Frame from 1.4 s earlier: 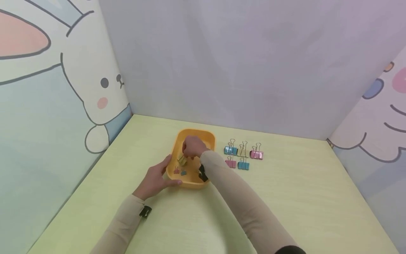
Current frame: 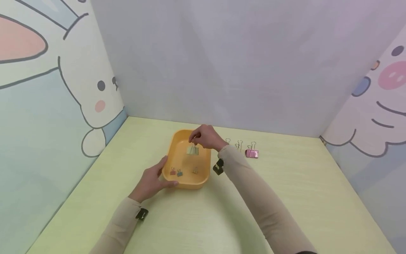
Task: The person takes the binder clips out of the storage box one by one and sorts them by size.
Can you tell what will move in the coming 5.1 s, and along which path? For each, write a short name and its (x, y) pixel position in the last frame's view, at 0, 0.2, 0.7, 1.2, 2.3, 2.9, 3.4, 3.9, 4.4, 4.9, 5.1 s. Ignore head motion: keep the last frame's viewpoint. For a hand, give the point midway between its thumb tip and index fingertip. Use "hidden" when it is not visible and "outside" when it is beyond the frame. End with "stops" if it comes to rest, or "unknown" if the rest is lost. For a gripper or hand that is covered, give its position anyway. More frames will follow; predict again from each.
medium yellow binder clip: (193, 150) (197, 149) (216, 149) (235, 152) (251, 164) stops
right hand: (190, 142) (195, 140) (215, 141) (236, 145) (254, 157) (254, 158) (253, 156) (241, 151) (215, 154) (197, 164) (195, 164)

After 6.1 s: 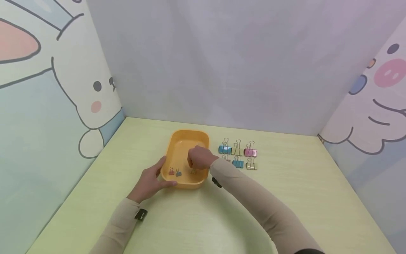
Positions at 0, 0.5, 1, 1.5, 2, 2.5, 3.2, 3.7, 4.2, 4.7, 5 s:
small yellow binder clip: (193, 171) (197, 166) (202, 160) (216, 161) (224, 172) (220, 174) stops
right hand: (192, 169) (191, 167) (199, 159) (214, 160) (224, 171) (220, 174) (220, 173) (217, 169) (206, 161) (189, 154) (177, 150)

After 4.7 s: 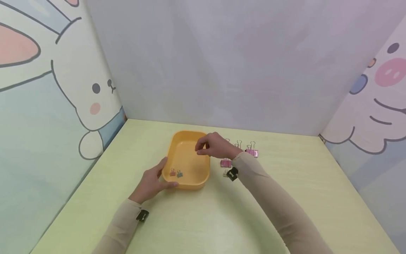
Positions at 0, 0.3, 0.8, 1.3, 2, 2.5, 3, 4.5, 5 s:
small blue binder clip: (180, 174) (180, 174) (180, 174) (180, 174) (179, 174) (184, 165) (193, 158) (233, 162) (239, 172)
right hand: (196, 154) (184, 150) (173, 161) (175, 170) (173, 175) (181, 163) (190, 155) (230, 158) (239, 169)

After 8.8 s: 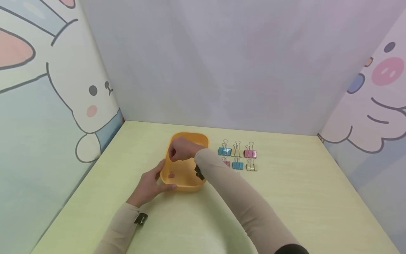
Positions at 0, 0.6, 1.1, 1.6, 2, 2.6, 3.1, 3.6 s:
small pink binder clip: (171, 176) (171, 176) (172, 175) (173, 173) (176, 163) (200, 152) (240, 157) (256, 176)
right hand: (171, 162) (169, 176) (168, 175) (170, 172) (173, 162) (197, 149) (238, 156) (255, 174)

